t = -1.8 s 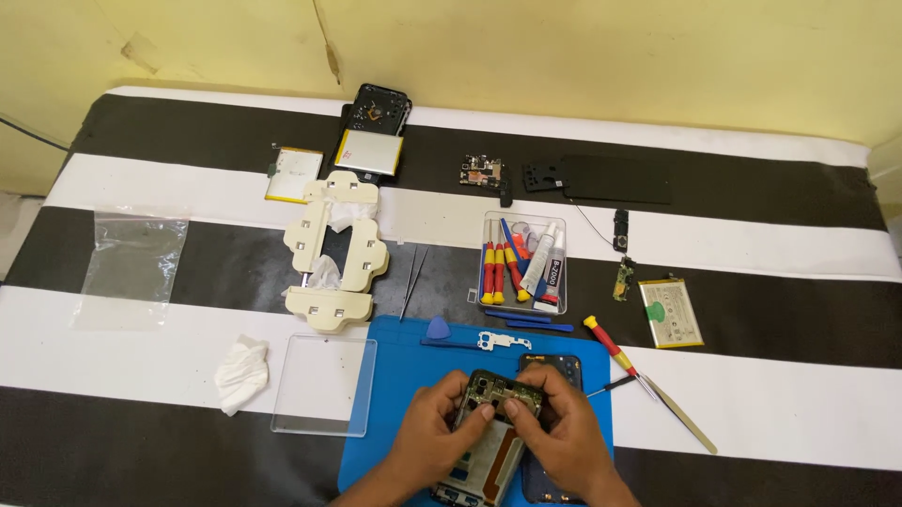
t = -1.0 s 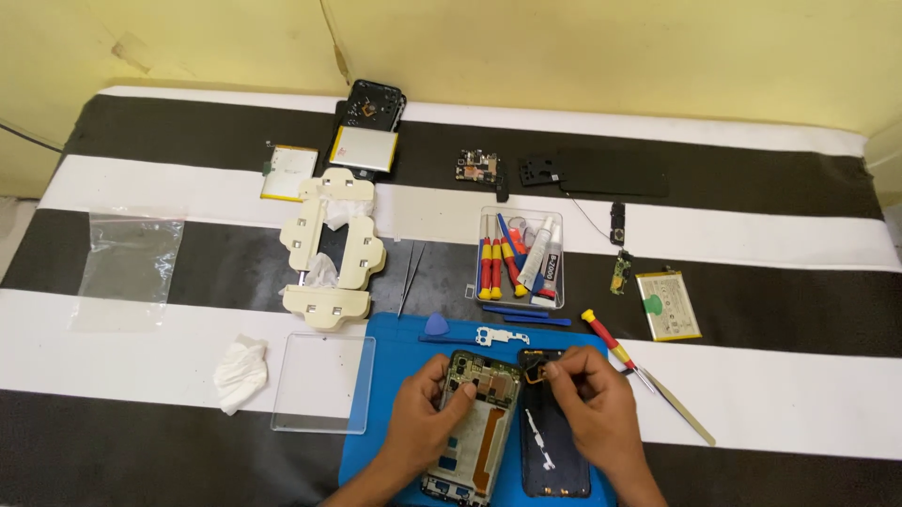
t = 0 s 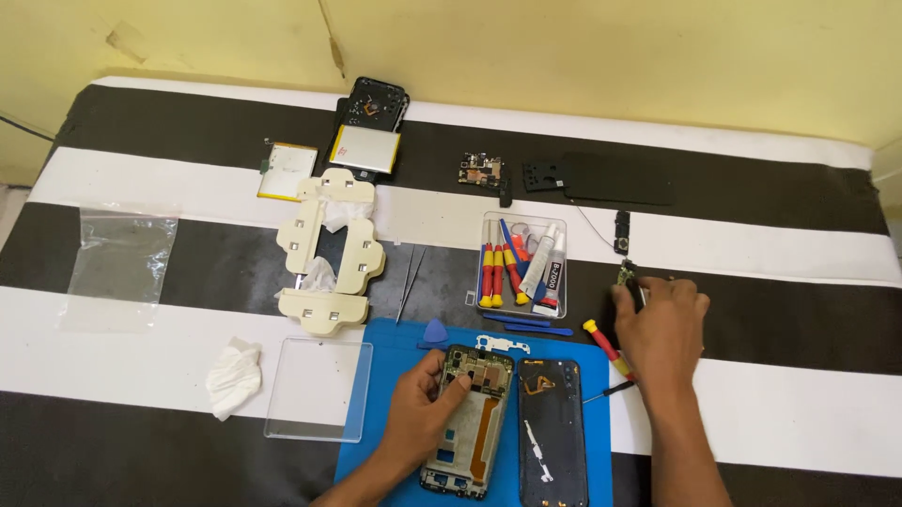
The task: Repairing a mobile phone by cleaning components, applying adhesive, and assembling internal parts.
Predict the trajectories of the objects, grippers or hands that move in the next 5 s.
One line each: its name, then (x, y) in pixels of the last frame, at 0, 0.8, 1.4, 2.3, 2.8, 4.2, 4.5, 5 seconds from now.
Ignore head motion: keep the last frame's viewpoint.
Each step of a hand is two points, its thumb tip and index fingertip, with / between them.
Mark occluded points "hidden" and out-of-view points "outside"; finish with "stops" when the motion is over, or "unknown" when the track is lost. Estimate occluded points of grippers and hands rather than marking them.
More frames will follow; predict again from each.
opened phone chassis with orange flex cable: (467, 421) (467, 422) (464, 418) (475, 397) (475, 404) (470, 428) stops
small green circuit board with antenna wire: (626, 275) (624, 287) (679, 281) (545, 343) (507, 368) (617, 302) stops
left hand: (469, 376)/(471, 376) (465, 376)/(471, 376) (463, 371)/(466, 375) (447, 391)/(465, 349) (454, 390)/(469, 343) (471, 389)/(478, 379) (472, 391)/(472, 393) (472, 391)/(473, 395)
right hand: (624, 290)/(646, 284) (628, 294)/(636, 291) (685, 285)/(695, 283) (553, 355)/(554, 322) (516, 376)/(515, 343) (523, 372)/(513, 353) (504, 386)/(497, 368) (497, 390)/(497, 374)

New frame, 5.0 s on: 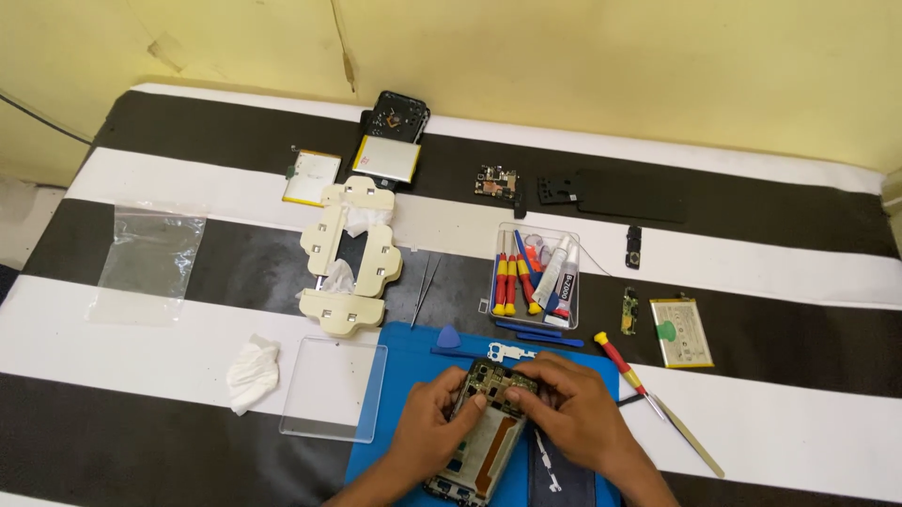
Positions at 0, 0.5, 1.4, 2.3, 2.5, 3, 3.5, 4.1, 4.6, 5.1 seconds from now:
opened phone chassis with orange flex cable: (481, 431) (478, 432) (440, 389) (443, 389) (447, 390) (449, 393) (472, 417) (477, 421) (471, 411) (439, 387)
left hand: (485, 394)/(485, 398) (484, 392)/(486, 394) (430, 349)/(432, 342) (433, 346)/(436, 345) (435, 348)/(437, 346) (441, 352)/(444, 347) (479, 379)/(479, 374) (482, 383)/(484, 382) (470, 370)/(471, 370) (424, 345)/(427, 345)
right hand: (509, 393)/(508, 377) (507, 391)/(507, 374) (632, 323)/(625, 335) (517, 368)/(516, 343) (533, 357)/(527, 338) (563, 360)/(556, 345) (537, 365)/(525, 350) (520, 379)/(508, 353) (521, 386)/(512, 351) (583, 342)/(569, 327)

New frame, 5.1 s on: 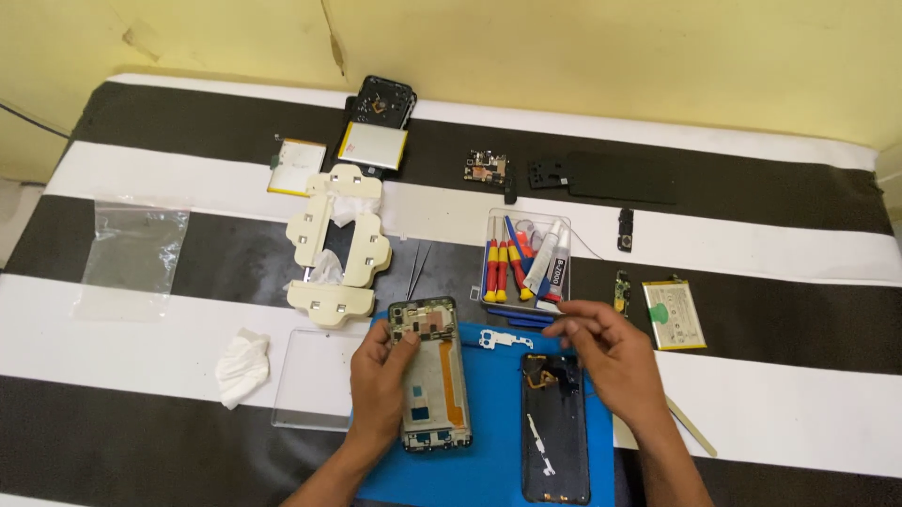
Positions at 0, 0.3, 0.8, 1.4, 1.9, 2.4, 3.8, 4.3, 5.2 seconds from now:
opened phone chassis with orange flex cable: (430, 375) (431, 376) (435, 377) (438, 380) (438, 377) (438, 378) (441, 381) (440, 385) (469, 406)
red and yellow screwdriver: (613, 348) (613, 348) (613, 348) (613, 348) (613, 348) (614, 347) (632, 313) (583, 310) (583, 310)
left hand: (414, 333)/(417, 334) (412, 333)/(417, 331) (420, 337)/(425, 331) (424, 337)/(428, 337) (424, 335)/(430, 333) (425, 336)/(430, 334) (431, 341)/(434, 341) (432, 340)/(434, 341) (469, 369)/(469, 368)
right hand: (573, 326)/(560, 312) (645, 299)/(636, 302) (650, 303)/(645, 296) (622, 318)/(620, 305) (621, 323)/(619, 308) (614, 331)/(609, 310) (633, 307)/(634, 291) (657, 297)/(648, 288) (496, 379)/(491, 329)

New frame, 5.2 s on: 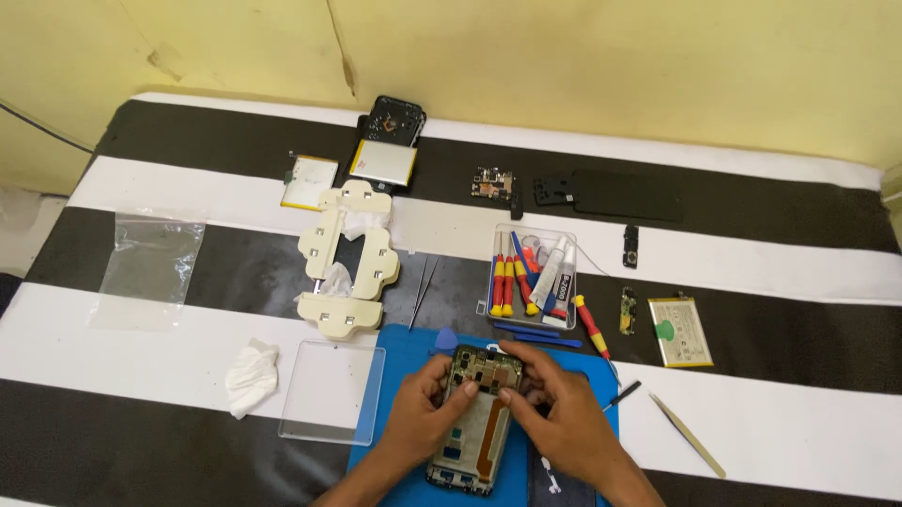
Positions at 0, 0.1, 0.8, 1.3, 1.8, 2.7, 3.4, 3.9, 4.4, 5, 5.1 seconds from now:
opened phone chassis with orange flex cable: (475, 418) (477, 415) (471, 412) (479, 424) (479, 419) (492, 425) (492, 441) (488, 438) (484, 445) stops
left hand: (475, 382)/(475, 380) (475, 382)/(475, 380) (455, 379)/(467, 368) (469, 388)/(476, 380) (480, 383)/(474, 388) (486, 441)/(472, 433) (486, 450)/(482, 444) (483, 436)/(468, 433) (488, 417)/(473, 423) (485, 404)/(474, 410) (484, 402)/(480, 408)
right hand: (502, 392)/(497, 341) (507, 391)/(502, 341) (567, 345)/(558, 325) (494, 387)/(488, 351) (495, 384)/(492, 367) (505, 421)/(491, 406) (505, 435)/(491, 419) (506, 413)/(491, 400) (505, 395)/(493, 394) (509, 388)/(500, 385) (510, 385)/(504, 390)

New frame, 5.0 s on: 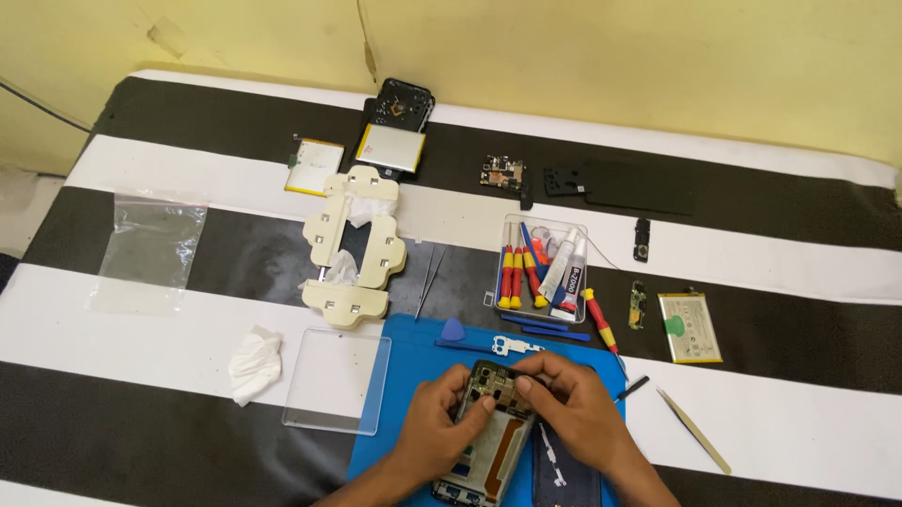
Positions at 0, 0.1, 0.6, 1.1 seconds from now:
left hand: (493, 395)/(482, 402) (492, 394)/(487, 399) (465, 377)/(497, 379) (493, 394)/(494, 388)

